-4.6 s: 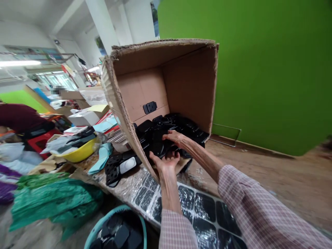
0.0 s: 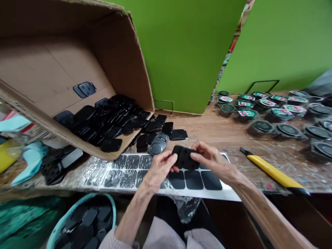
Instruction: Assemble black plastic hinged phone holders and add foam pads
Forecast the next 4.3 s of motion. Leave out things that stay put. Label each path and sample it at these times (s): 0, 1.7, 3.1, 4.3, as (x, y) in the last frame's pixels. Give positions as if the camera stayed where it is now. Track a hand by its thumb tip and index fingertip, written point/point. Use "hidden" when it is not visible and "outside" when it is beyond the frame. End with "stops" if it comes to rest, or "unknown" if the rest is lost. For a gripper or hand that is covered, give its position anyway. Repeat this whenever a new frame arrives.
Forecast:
black hinged phone holder: (185, 157) (201, 198) (195, 203) (183, 195)
left hand: (180, 155)/(181, 158) (189, 205)/(186, 194) (174, 196)/(179, 208) (157, 187)/(161, 176)
right hand: (193, 154)/(193, 154) (215, 201)/(209, 200) (214, 199)/(210, 184) (211, 195)/(205, 190)

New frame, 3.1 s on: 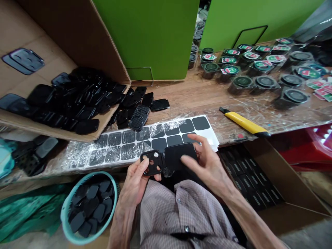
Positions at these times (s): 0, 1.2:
black hinged phone holder: (169, 160) (158, 156)
left hand: (150, 159)/(155, 167) (133, 155)/(137, 145)
right hand: (185, 152)/(184, 142) (183, 150)/(179, 148)

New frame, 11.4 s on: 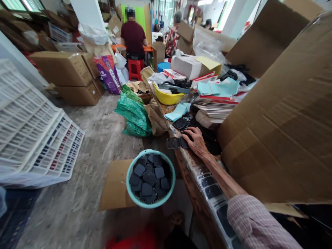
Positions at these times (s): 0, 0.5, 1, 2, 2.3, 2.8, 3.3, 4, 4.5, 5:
black hinged phone holder: (177, 143) (194, 143) (202, 167) (199, 150) (199, 147) (200, 150) (197, 149) hidden hidden hidden
right hand: (183, 134)/(183, 132) (195, 140)/(197, 139) (210, 163)/(206, 163) (206, 149)/(203, 151) (202, 149)/(205, 149) (211, 149)/(205, 142) unknown

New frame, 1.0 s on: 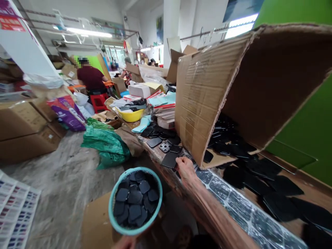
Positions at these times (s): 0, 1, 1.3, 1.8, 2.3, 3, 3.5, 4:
black hinged phone holder: (170, 158) (166, 147) (163, 144) (162, 145) (162, 146) hidden hidden hidden
right hand: (173, 152)/(173, 154) (170, 143)/(169, 146) (166, 145)/(168, 144) (168, 140)/(163, 137) unknown

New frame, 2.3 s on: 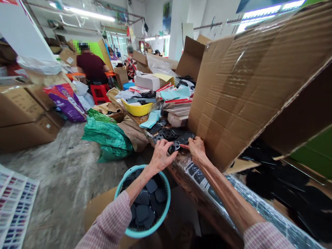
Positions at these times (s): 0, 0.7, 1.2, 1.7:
left hand: (174, 150)/(174, 144) (181, 150)/(176, 138) (178, 144)/(172, 136) (242, 225)/(248, 225)

